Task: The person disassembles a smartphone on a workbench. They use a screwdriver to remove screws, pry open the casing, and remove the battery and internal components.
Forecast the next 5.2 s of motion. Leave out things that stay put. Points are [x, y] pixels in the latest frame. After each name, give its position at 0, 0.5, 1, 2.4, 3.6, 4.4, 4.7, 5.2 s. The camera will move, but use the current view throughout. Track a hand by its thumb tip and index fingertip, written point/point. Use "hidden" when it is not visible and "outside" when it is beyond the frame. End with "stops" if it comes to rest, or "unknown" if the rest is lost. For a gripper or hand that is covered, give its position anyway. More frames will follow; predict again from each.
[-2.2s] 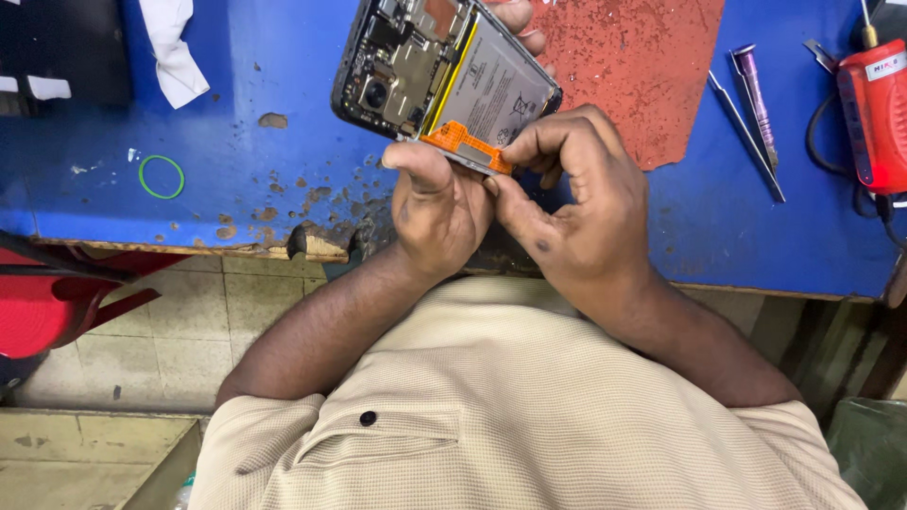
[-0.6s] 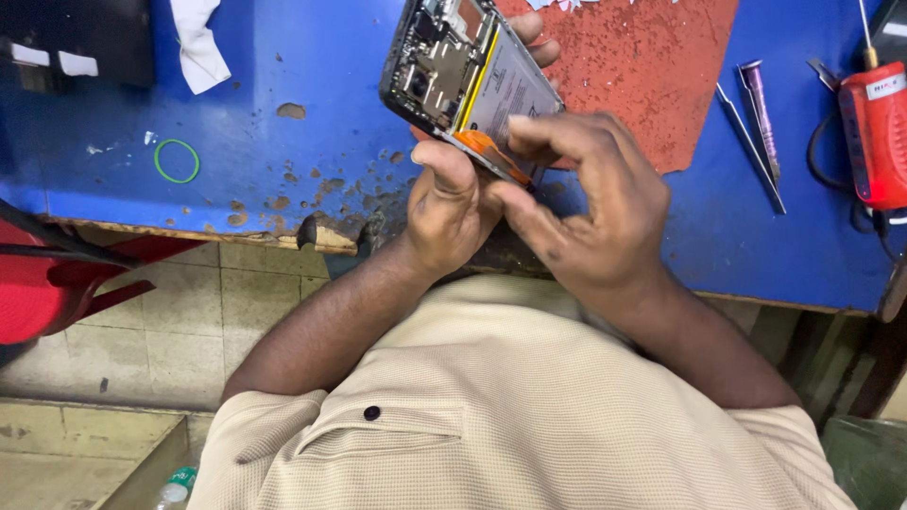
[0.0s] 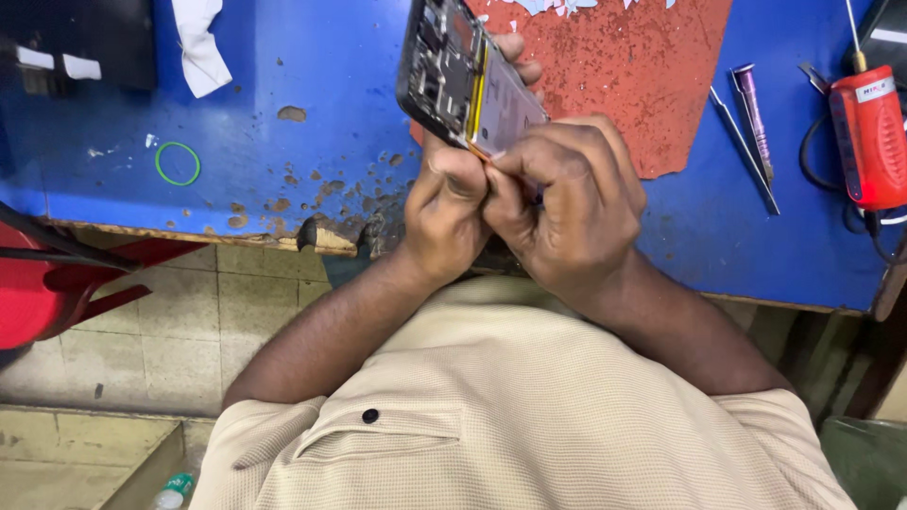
smartphone chassis: [471, 82] [462, 85] [448, 83] [430, 104] [520, 145] [524, 157] stops
grey battery with orange pull tab: [506, 108] [492, 110] [485, 116] hidden [778, 17] stops
small black speaker module: hidden hidden hidden [476, 218] [503, 258] [502, 268] stops
left hand: [447, 174]/[480, 51] [431, 156]/[476, 56] [425, 157]/[475, 67] [344, 96]/[484, 71] [468, 126]/[538, 148] [479, 126]/[547, 149] [476, 131]/[554, 156] [475, 125]/[555, 155]
right hand: [476, 164]/[513, 147] [490, 199]/[520, 175] [494, 198]/[520, 190] outside [542, 129]/[550, 122] [544, 135]/[558, 126] [558, 135]/[559, 117] [552, 132]/[555, 112]

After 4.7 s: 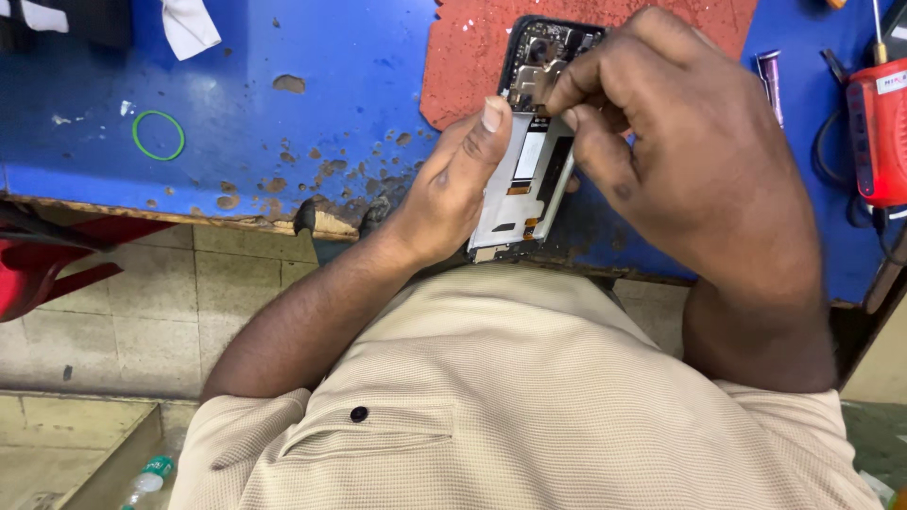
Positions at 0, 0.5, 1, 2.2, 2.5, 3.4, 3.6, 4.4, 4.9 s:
smartphone chassis: [533, 139] [531, 138] [536, 137] [488, 107] [484, 101] [481, 83] [521, 109] [511, 132] [503, 122]
small black speaker module: [502, 252] [500, 254] hidden [474, 231] [487, 217] [588, 151] [608, 138] [603, 141] [596, 131]
left hand: [485, 108]/[562, 138] [485, 101]/[563, 137] [511, 109]/[541, 141] [407, 34]/[529, 61] [398, 32]/[524, 68] [413, 109]/[481, 33] [385, 98]/[385, 20] [530, 203]/[562, 95] [514, 194]/[564, 70]
right hand: [574, 115]/[578, 97] [568, 113]/[573, 91] [573, 114]/[583, 100] [497, 244]/[547, 247] [547, 175]/[594, 185] [514, 198]/[558, 118] [573, 186]/[597, 99] [767, 125]/[790, 76] [757, 136]/[778, 82]

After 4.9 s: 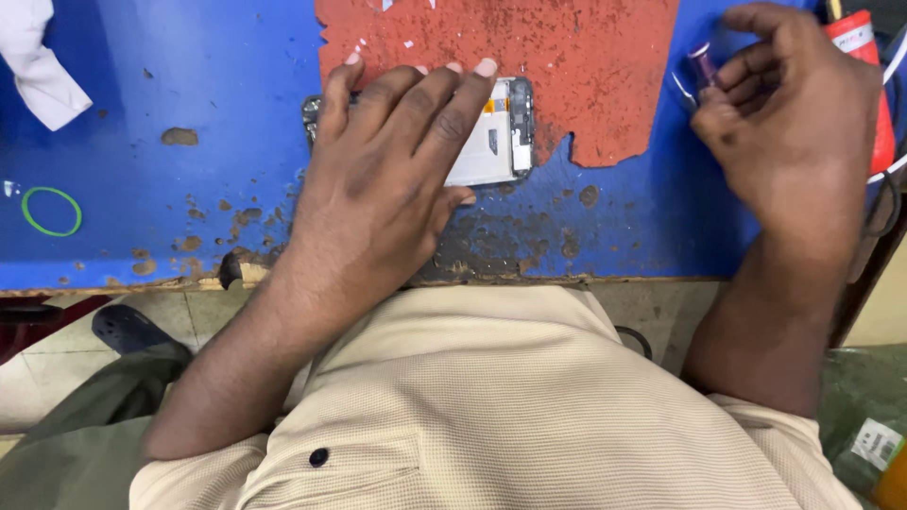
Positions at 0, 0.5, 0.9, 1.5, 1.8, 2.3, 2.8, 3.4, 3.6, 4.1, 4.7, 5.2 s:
purple screwdriver: [706, 74] [614, 134] [558, 135] [512, 137] [498, 135] [515, 122] [512, 124] [526, 130] [555, 132] [587, 27] hidden hidden
left hand: [462, 200]/[482, 66] [471, 195]/[486, 65] [477, 194]/[482, 64] [476, 192]/[485, 58] [476, 192]/[486, 57] [478, 191]/[488, 71] [468, 146]/[481, 119] [469, 149]/[494, 103] [496, 146]/[503, 103] [288, 40]/[298, 27] outside outside
right hand: [722, 97]/[737, 36] [646, 138]/[726, 105] [585, 152]/[635, 111] [530, 165]/[545, 152] [531, 133]/[543, 126] [548, 116]/[549, 99] [557, 111]/[554, 94] [541, 126]/[558, 80] [561, 122]/[590, 72] [594, 47]/[582, 11] [546, 63]/[544, 41] outside

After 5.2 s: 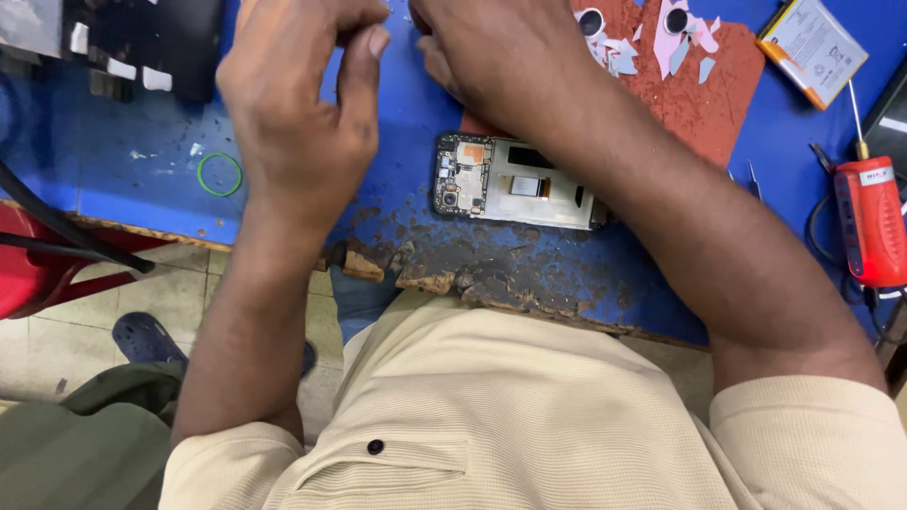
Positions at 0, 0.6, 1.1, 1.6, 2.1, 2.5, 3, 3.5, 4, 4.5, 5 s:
smartphone chassis: [520, 181] [520, 181] [520, 181] [529, 192] [542, 196] [542, 197] [546, 196] [534, 191] [534, 193] [538, 186] [577, 158]
purple screwdriver: hidden [714, 183] [880, 167] stops
metal tweezers: [751, 184] [793, 217] [824, 242] [769, 274] [733, 291] [690, 324] [722, 235] [779, 251] [792, 231] [697, 192] [770, 152]
small black speaker module: [608, 199] [608, 199] [608, 199] [611, 205] [622, 211] [623, 214] [622, 213] [670, 195] [712, 179] [707, 164] [713, 164]
left hand: [359, 45]/[363, 36] [552, 229]/[569, 186] [556, 252]/[591, 153] [574, 255]/[588, 178] [589, 262]/[589, 192] [594, 258]/[590, 199] [577, 267]/[613, 165] [567, 257]/[606, 201] [567, 254]/[617, 178] [575, 250]/[620, 180] [555, 283]/[543, 47]
right hand: [437, 46]/[449, 22] [719, 194]/[737, 155] [842, 224]/[837, 210] [766, 269]/[768, 228] [666, 271]/[690, 250] [628, 285]/[642, 270] [681, 237]/[691, 230] [688, 248]/[722, 243] [702, 198]/[748, 228] [676, 197]/[728, 172] [668, 196]/[707, 120]

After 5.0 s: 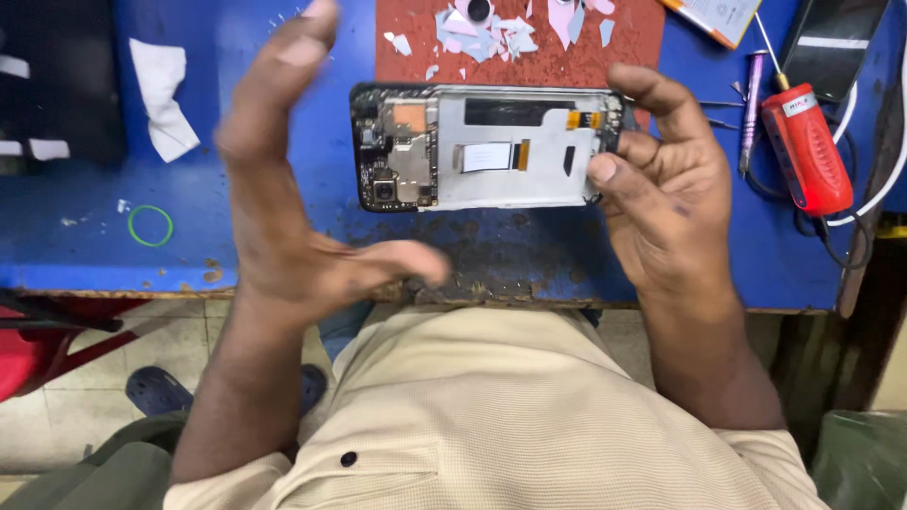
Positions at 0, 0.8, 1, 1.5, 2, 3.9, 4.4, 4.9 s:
smartphone chassis: [486, 147] [479, 241] [474, 239] [473, 230] [423, 196] [659, 34] [649, 49] [612, 62]
left hand: [473, 277]/[375, 56] [495, 275]/[491, 255] [499, 266]/[492, 246] [505, 253]/[489, 206] [483, 261]/[418, 110] [153, 197]/[144, 181] outside outside
right hand: [588, 167]/[615, 84] [529, 169]/[547, 155] [526, 168]/[546, 159] [530, 151]/[571, 143] [523, 198]/[576, 139] [632, 170]/[692, 75] [643, 174]/[676, 105] [666, 127]/[654, 100]

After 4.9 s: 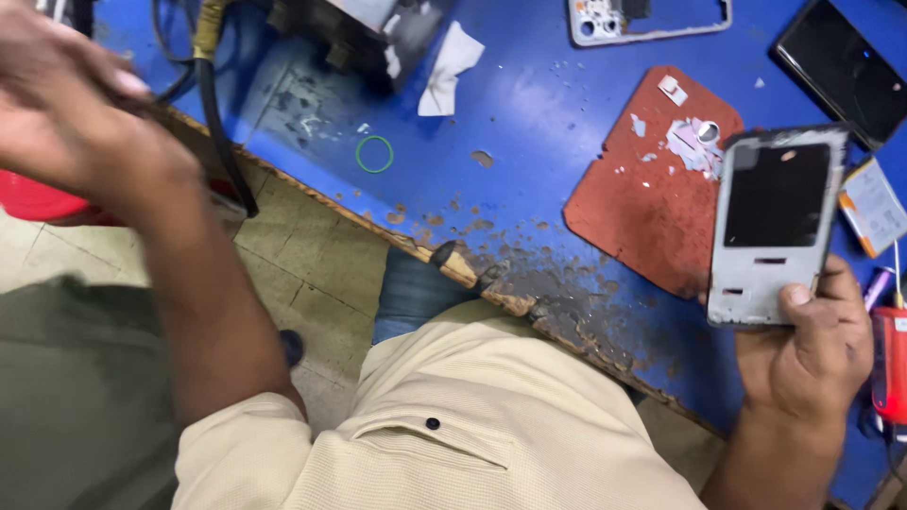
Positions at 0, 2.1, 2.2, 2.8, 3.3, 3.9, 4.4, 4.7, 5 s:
smartphone chassis: [775, 227] [666, 261] [665, 263] [665, 263] [652, 268] [663, 273] [679, 276] stops
small metal blade: hidden hidden hidden [659, 305] [714, 292] [765, 307] [627, 256] [607, 270] [604, 274]
right hand: [796, 296]/[792, 271] [717, 289]/[751, 264] [696, 305]/[735, 275] [664, 331]/[670, 305] [720, 315]/[728, 298] [764, 321]/[778, 310] [642, 279]/[646, 264] [619, 269]/[630, 263] [613, 275]/[625, 267]

